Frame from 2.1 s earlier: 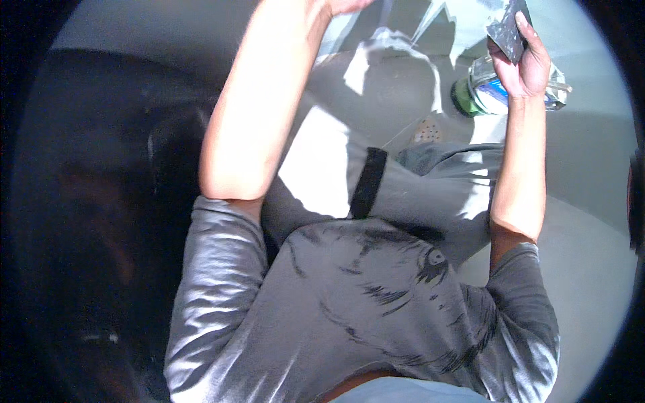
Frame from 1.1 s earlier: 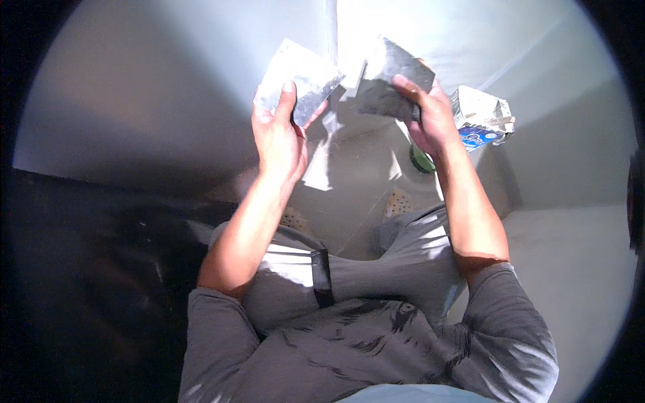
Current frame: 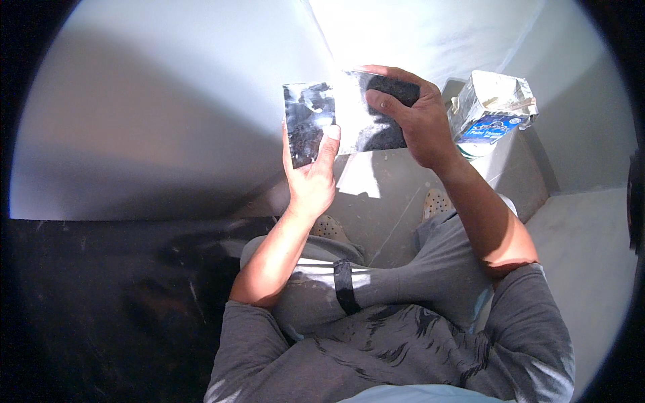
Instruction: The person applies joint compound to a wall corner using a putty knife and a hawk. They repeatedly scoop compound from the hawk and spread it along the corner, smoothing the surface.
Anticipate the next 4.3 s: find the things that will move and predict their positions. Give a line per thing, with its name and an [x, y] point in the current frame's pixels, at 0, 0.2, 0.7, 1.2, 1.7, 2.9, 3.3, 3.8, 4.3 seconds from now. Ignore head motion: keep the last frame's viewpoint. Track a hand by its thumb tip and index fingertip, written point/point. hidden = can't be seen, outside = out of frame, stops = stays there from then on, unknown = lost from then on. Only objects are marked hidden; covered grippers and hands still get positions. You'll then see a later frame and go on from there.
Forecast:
flat metal putty scraper blade: [309, 122] [323, 117] [312, 122] [315, 116] [319, 108] [338, 141] [342, 145] [348, 128] [326, 122]
flat metal putty scraper blade: [375, 111] [375, 113] [374, 111] [367, 118] [359, 138] [375, 114] [372, 116] [408, 82] [373, 87]
left hand: [333, 132]/[317, 107] [341, 134]/[330, 111] [334, 131]/[313, 108] [335, 128]/[324, 107] [343, 130]/[335, 109] [359, 136]/[351, 109] [362, 141]/[353, 112] [358, 139]/[358, 120] [309, 117]/[313, 99]
right hand: [369, 99]/[363, 78] [368, 102]/[361, 82] [369, 98]/[364, 80] [362, 106]/[357, 86] [359, 127]/[341, 110] [368, 103]/[361, 85] [368, 103]/[361, 87] [405, 73]/[399, 58] [373, 92]/[381, 68]

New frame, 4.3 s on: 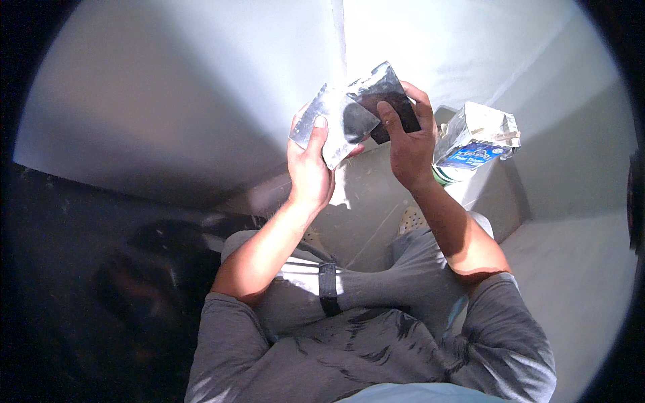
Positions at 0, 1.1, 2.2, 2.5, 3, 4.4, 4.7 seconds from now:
flat metal putty scraper blade: [334, 125] [338, 123] [336, 129] [330, 113] [327, 125] [311, 108] [324, 108]
flat metal putty scraper blade: [385, 101] [386, 103] [369, 122] [384, 106] [396, 91] [385, 120] [390, 118]
left hand: [321, 118]/[324, 102] [331, 110]/[337, 102] [324, 111]/[327, 126] [306, 105]/[318, 122] [341, 138]/[338, 145] [315, 107]/[313, 89] [341, 125]/[335, 105]
right hand: [384, 105]/[395, 86] [378, 110]/[376, 85] [371, 123]/[358, 104] [376, 115]/[365, 91] [400, 83]/[395, 86] [388, 109]/[382, 96] [386, 108]/[382, 92]

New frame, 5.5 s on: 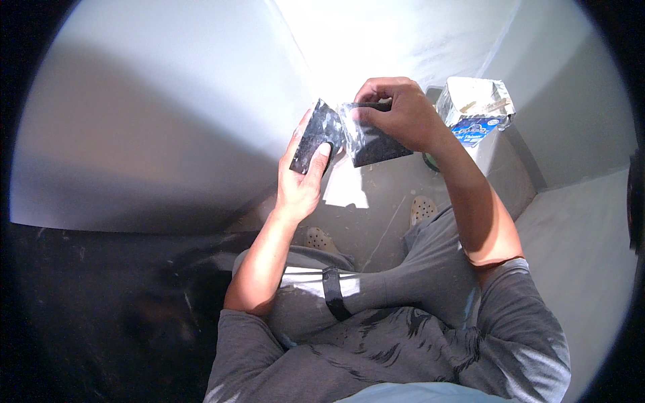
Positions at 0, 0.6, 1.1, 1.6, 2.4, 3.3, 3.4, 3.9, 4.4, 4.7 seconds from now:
flat metal putty scraper blade: [376, 134] [365, 137] [366, 139] [352, 153] [360, 137] [345, 163] [344, 166] [347, 149] [346, 150] [344, 153]
left hand: [324, 145]/[314, 114] [309, 161]/[330, 117] [309, 158]/[326, 119] [311, 157]/[324, 117] [336, 150]/[335, 144] [327, 159]/[324, 156] [326, 158]/[324, 156] [326, 159]/[324, 146] [326, 161]/[325, 137] [329, 161]/[328, 137]
right hand: [357, 113]/[361, 109] [357, 111]/[359, 112] [361, 118]/[359, 116] [351, 130]/[352, 126] [360, 117]/[355, 115] [339, 145]/[334, 141] [337, 144]/[332, 140] [343, 133]/[340, 130] [341, 134]/[337, 130] [338, 134]/[336, 131]

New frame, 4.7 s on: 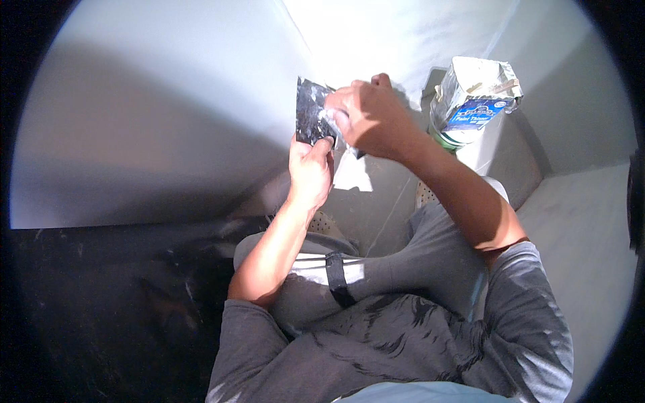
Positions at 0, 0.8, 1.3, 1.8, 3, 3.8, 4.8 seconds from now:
flat metal putty scraper blade: [315, 112] [326, 120] [329, 120] [330, 119] [326, 121] [295, 106] [328, 126]
flat metal putty scraper blade: [347, 133] [351, 129] [349, 121] [358, 109] [337, 149] [364, 127] [354, 119]
left hand: [331, 142]/[330, 117] [341, 143]/[337, 113] [343, 149]/[338, 112] [331, 133]/[329, 114] [315, 115]/[337, 136] [302, 113]/[294, 99] [336, 128]/[333, 110]
right hand: [340, 113]/[338, 110] [344, 101]/[339, 95] [345, 98]/[340, 94] [353, 90]/[353, 88] [336, 130]/[330, 126] [349, 97]/[351, 97] [344, 101]/[343, 100]

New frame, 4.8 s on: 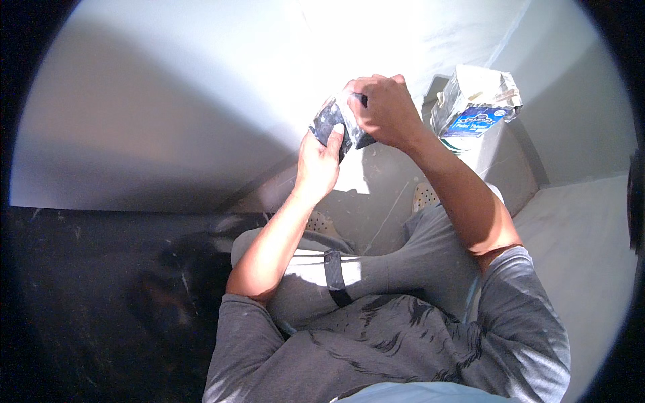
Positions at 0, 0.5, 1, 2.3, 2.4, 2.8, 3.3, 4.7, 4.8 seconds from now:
flat metal putty scraper blade: [331, 126] [330, 126] [332, 126] [323, 127] [324, 128] [329, 136] [331, 144] [345, 151] [347, 149]
flat metal putty scraper blade: [357, 121] [353, 121] [354, 121] [346, 131] [346, 131] [340, 127] [337, 137] [341, 123] [343, 121]
left hand: [338, 128]/[336, 111] [335, 129]/[333, 110] [336, 128]/[333, 109] [333, 126]/[336, 116] [334, 126]/[337, 117] [340, 134]/[342, 127] [341, 136]/[346, 131] [344, 135]/[340, 131] [345, 135]/[340, 130]
right hand: [348, 102]/[347, 102] [346, 104]/[345, 99] [347, 104]/[344, 99] [337, 112]/[333, 108] [340, 109]/[336, 105] [341, 115]/[334, 108] [340, 129]/[332, 122] [343, 117]/[341, 116] [345, 115]/[343, 114]

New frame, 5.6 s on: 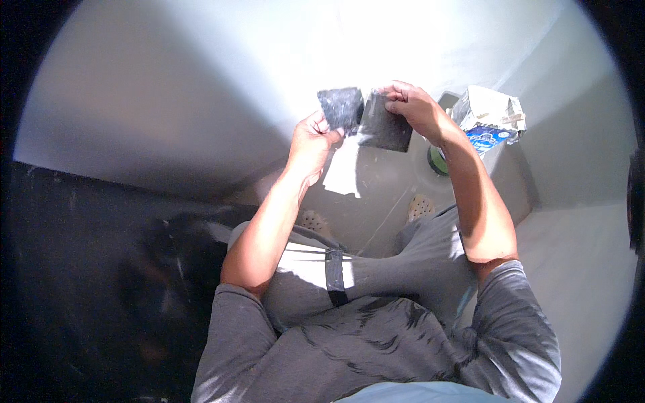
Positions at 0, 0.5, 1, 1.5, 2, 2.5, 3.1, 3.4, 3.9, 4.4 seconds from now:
flat metal putty scraper blade: [342, 110] [347, 80] [340, 105] [330, 107] [331, 110] [333, 116] [330, 113] [332, 120] [342, 122] [352, 137]
flat metal putty scraper blade: [386, 122] [370, 106] [403, 80] [374, 83] [379, 97] [373, 104] [376, 99] [374, 112] [375, 109] [389, 152]
left hand: [345, 129]/[346, 113] [343, 119]/[343, 106] [333, 109]/[334, 95] [323, 102]/[317, 98] [324, 99]/[334, 96] [328, 104]/[338, 103] [319, 100]/[331, 95] [328, 104]/[336, 102] [344, 111]/[349, 113] [351, 123]/[355, 127]
right hand: [387, 100]/[379, 94] [388, 90]/[384, 88] [419, 66]/[416, 60] [379, 85]/[388, 67] [364, 100]/[364, 96] [368, 109]/[364, 98] [367, 104]/[365, 98] [367, 118]/[370, 115] [370, 112]/[376, 112] [374, 137]/[385, 134]

